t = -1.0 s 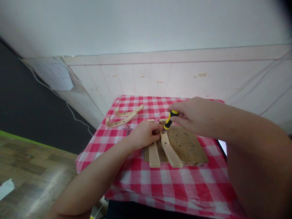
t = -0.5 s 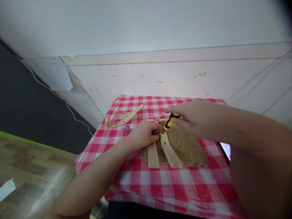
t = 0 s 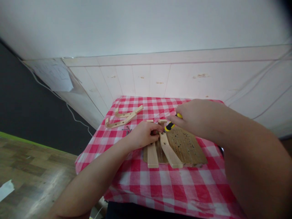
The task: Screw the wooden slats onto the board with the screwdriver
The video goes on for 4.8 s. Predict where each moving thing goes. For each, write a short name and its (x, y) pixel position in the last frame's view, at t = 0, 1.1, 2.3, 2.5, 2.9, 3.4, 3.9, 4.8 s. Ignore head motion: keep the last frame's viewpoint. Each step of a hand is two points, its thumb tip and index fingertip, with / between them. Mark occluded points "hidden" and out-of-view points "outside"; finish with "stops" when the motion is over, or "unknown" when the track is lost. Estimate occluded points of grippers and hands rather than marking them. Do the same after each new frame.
yellow and black screwdriver: (171, 125) (173, 108) (180, 115) (181, 116) (176, 117) (175, 119) (172, 118) (170, 121)
left hand: (156, 137)/(164, 135) (161, 133)/(164, 135) (151, 121)/(153, 119) (154, 120)/(153, 111) (155, 119)/(155, 116) (155, 119)/(154, 117) (140, 114)/(135, 120) (135, 126)/(132, 129)
right hand: (167, 116)/(181, 122) (178, 96)/(191, 111) unknown

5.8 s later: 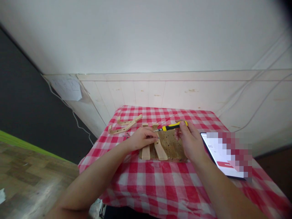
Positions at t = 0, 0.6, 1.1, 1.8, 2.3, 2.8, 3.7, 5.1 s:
yellow and black screwdriver: (172, 127) (179, 127) (174, 130) (171, 129) (160, 127) (160, 126) (159, 128) (163, 127)
left hand: (158, 140)/(159, 141) (158, 141)/(157, 143) (158, 142)/(156, 144) (158, 143)/(156, 145) (157, 142)/(154, 145) (156, 143)/(154, 145) (152, 143)/(156, 143) (155, 141)/(158, 141)
right hand: (180, 122)/(175, 123) (186, 120)/(181, 122) (177, 124)/(175, 127) (171, 128)/(173, 118) (164, 122)/(157, 120) (156, 117)/(163, 122) (157, 121)/(163, 126) (161, 119)/(166, 123)

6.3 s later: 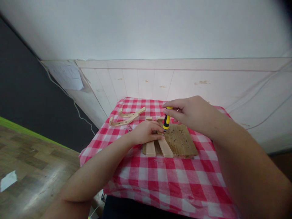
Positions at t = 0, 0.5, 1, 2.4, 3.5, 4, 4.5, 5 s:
yellow and black screwdriver: (167, 120) (169, 121) (170, 122) (167, 127) (168, 123) (165, 124) (166, 121) (168, 124)
left hand: (164, 138)/(164, 139) (163, 139)/(165, 139) (160, 138)/(160, 140) (156, 142)/(163, 138) (161, 139)/(161, 140) stops
right hand: (166, 110)/(165, 115) (169, 113)/(169, 114) (170, 112)/(178, 119) (169, 121)/(168, 123) (169, 114)/(173, 119) (165, 115)/(170, 120) (167, 115)/(168, 115) (169, 115)/(169, 117)

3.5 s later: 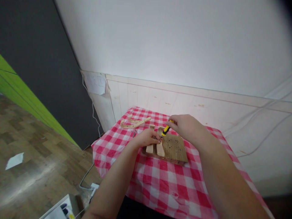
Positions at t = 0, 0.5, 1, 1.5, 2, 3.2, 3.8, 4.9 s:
right hand: (168, 122)/(171, 127) (165, 123)/(168, 128) (167, 123)/(168, 124) (168, 123)/(168, 125) (164, 124)/(172, 131) (165, 124)/(173, 132) (163, 123)/(167, 127) (164, 124)/(165, 125)

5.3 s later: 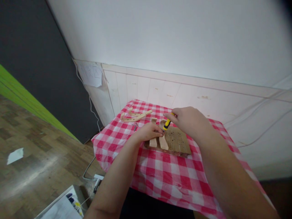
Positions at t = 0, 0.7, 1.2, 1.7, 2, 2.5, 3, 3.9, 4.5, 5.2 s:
yellow and black screwdriver: (168, 123) (168, 125) (165, 124) (167, 124) (164, 121) (165, 120) (162, 124) (163, 122) (162, 125) (164, 122)
right hand: (167, 114)/(174, 120) (168, 120)/(166, 122) (163, 118)/(165, 118) (167, 118)/(176, 122) (170, 121)/(164, 118) (167, 116)/(164, 114) (164, 120)/(157, 120) (169, 119)/(169, 121) (166, 123)/(160, 123) (162, 117)/(167, 118)

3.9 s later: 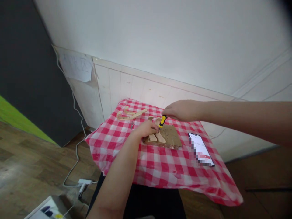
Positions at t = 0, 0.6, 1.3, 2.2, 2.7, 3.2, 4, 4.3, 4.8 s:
yellow and black screwdriver: (162, 121) (162, 124) (163, 121) (167, 124) (166, 124) (167, 124) (163, 123) stops
right hand: (168, 118)/(167, 121) (167, 122)/(160, 122) (162, 117)/(165, 118) (164, 118)/(172, 121) (167, 120)/(168, 122) (167, 121)/(171, 124) (164, 117)/(165, 117) (166, 119)/(167, 119) (164, 124)/(162, 122)

